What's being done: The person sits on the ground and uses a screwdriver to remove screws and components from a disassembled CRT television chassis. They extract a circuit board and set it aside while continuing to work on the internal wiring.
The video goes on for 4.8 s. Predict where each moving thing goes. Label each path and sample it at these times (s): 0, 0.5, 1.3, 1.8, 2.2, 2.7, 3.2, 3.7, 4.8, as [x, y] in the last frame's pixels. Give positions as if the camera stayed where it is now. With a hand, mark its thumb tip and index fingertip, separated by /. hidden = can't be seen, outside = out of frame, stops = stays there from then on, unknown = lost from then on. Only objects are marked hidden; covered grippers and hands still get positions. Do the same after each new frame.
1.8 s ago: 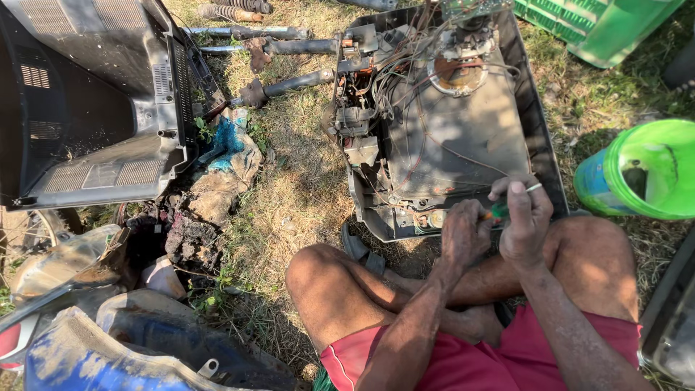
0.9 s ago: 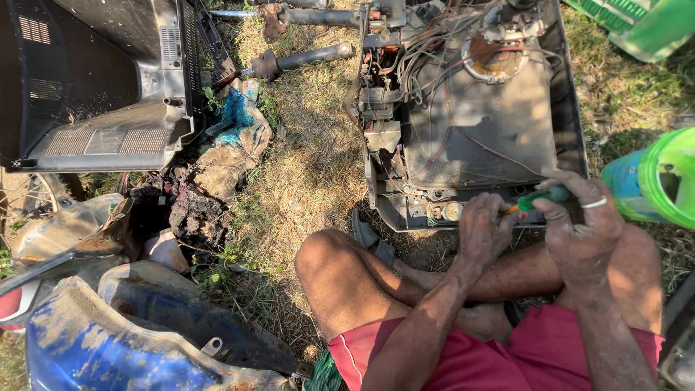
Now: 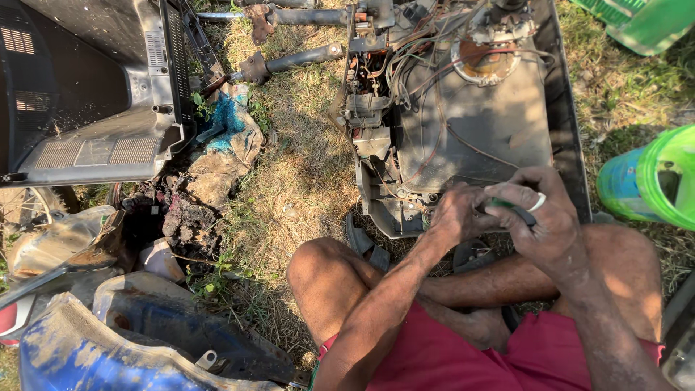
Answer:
green-handled screwdriver with orange shaft: [496, 203] [519, 196] [604, 209] [613, 216] [629, 221] [595, 198] [598, 195] [603, 191] [603, 188]
left hand: [497, 222]/[493, 208] [496, 223]/[487, 213] [476, 221]/[475, 223] [498, 208]/[492, 211] [635, 183]/[655, 162] [551, 216]/[567, 203] [552, 216]/[566, 207] [554, 213]/[567, 202] [555, 210]/[567, 199]
right hand: [494, 211]/[495, 188] [512, 196]/[527, 169] [619, 206]/[640, 190] [629, 215]/[651, 202] [641, 221]/[667, 210] [624, 189]/[642, 181] [627, 184]/[643, 176] [634, 177]/[654, 168] [629, 175]/[647, 165]

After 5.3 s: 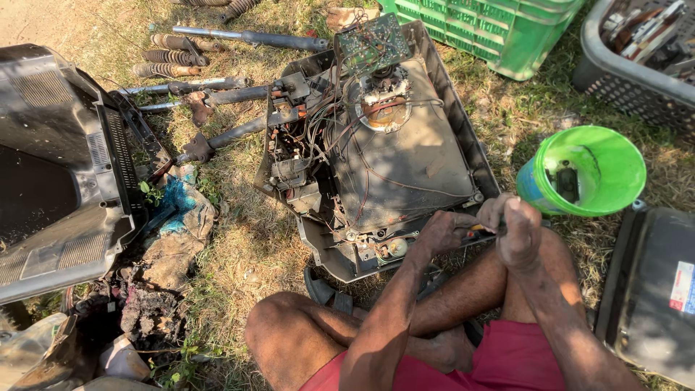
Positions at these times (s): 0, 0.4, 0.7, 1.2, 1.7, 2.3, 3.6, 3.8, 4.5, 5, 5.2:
green-handled screwdriver with orange shaft: [488, 227] [499, 229] [477, 234] [487, 227] [485, 223] [487, 229] [489, 235] [487, 229] [492, 234] [489, 234] [497, 239]
left hand: [469, 235]/[483, 222] [484, 234]/[492, 222] [470, 238]/[476, 232] [481, 236]/[485, 225] [476, 226]/[481, 215] [479, 234]/[486, 220] [489, 239]/[489, 227] [479, 236]/[485, 227] [482, 239]/[487, 227] stops
right hand: [517, 203]/[500, 218] [531, 206]/[510, 221] [484, 211]/[490, 243] [520, 193]/[505, 220] [506, 186]/[489, 211] [499, 190]/[504, 224] [513, 189]/[508, 226] [512, 199]/[499, 226] [510, 202]/[498, 228] [528, 200]/[509, 232] [530, 201]/[516, 233]

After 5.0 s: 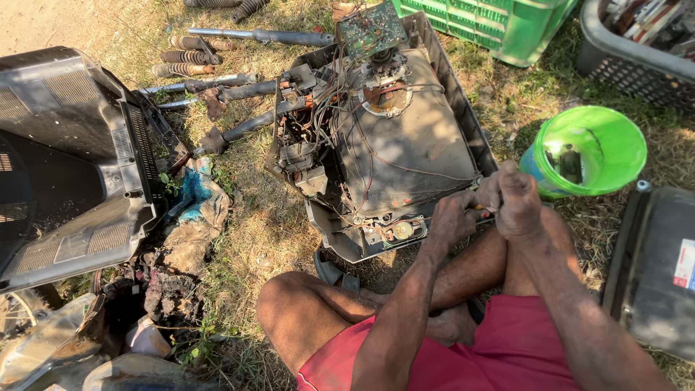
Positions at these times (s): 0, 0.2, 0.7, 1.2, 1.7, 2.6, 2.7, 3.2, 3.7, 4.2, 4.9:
green-handled screwdriver with orange shaft: [482, 203] [490, 207] [477, 199] [492, 179] [483, 175] [482, 184] [482, 187] [483, 181] [487, 189] [486, 188] [473, 193]
left hand: [483, 212]/[483, 203] [481, 213]/[489, 200] [475, 229]/[459, 228] [467, 216]/[476, 205] [461, 208]/[470, 201] [475, 199]/[480, 187] [480, 200]/[479, 191] [482, 191]/[480, 185] [480, 201]/[485, 187] [481, 201]/[486, 189] [476, 203]/[476, 196]
right hand: [514, 165]/[499, 197] [516, 165]/[505, 198] [475, 201]/[482, 190] [491, 167]/[514, 125] [483, 160]/[495, 128] [488, 184]/[486, 159] [485, 184]/[482, 164] [489, 145]/[481, 161] [496, 144]/[494, 174] [497, 145]/[494, 173] [469, 162]/[467, 186]

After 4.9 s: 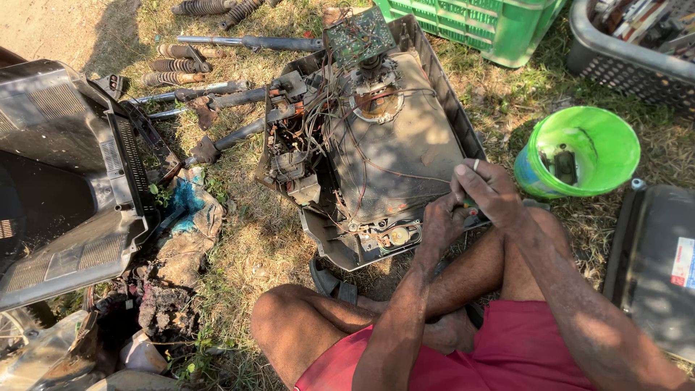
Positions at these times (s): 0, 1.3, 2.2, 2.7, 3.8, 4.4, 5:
green-handled screwdriver with orange shaft: [468, 201] [468, 210] [475, 193] [480, 196] [482, 198] [478, 193] [476, 202]
right hand: [463, 170]/[462, 195] [465, 168]/[467, 199] [471, 193]/[480, 176] [471, 184]/[490, 174] [483, 193]/[482, 175] [485, 196]/[483, 173] [480, 213]/[470, 184]

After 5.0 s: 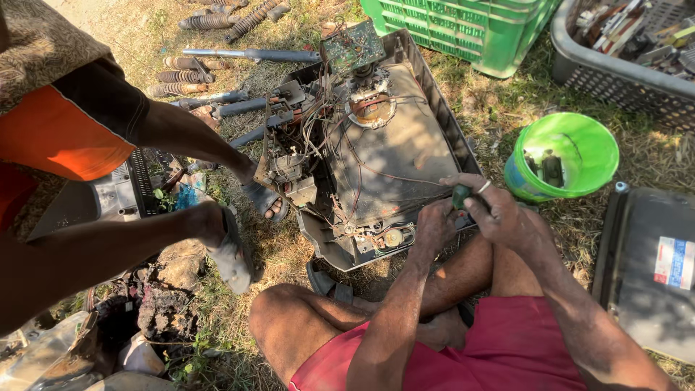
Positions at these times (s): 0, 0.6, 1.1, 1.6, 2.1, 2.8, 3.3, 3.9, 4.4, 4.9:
green-handled screwdriver with orange shaft: [459, 199] [464, 194] [466, 200] [456, 195] [419, 197] [416, 202] [417, 208] [411, 206] stops
left hand: [458, 214]/[462, 201] [465, 208]/[456, 205] [459, 208]/[458, 203] [462, 208]/[463, 199] [431, 200]/[426, 194] [427, 205]/[421, 200] [428, 211]/[424, 205] [422, 204]/[418, 199] [424, 207]/[420, 203] [424, 210]/[419, 206]
right hand: [460, 206]/[450, 180] [456, 198]/[463, 169] [469, 206]/[459, 179] [488, 194]/[482, 166] [451, 214]/[450, 210] [447, 215]/[443, 211] [456, 196]/[448, 193] [458, 214]/[456, 214] [449, 218]/[446, 210] [445, 218]/[441, 209]

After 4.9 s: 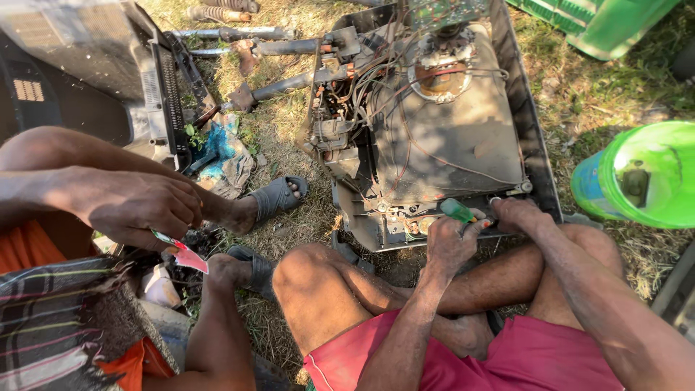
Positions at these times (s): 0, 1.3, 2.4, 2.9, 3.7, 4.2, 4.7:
green-handled screwdriver with orange shaft: [469, 217] [518, 222] [502, 216] [495, 223] [516, 214] [509, 214] [517, 227]
left hand: [485, 221]/[481, 215] [486, 227]/[501, 218] [479, 228]/[488, 221] [484, 228]/[499, 217] [500, 219]/[509, 207] [498, 220]/[507, 211] [506, 225]/[516, 220]
right hand: [497, 223]/[494, 211] [531, 195]/[529, 226] [508, 194]/[503, 215] [507, 189]/[501, 218] [537, 174]/[525, 204] [524, 176]/[517, 211] [527, 183]/[525, 222]

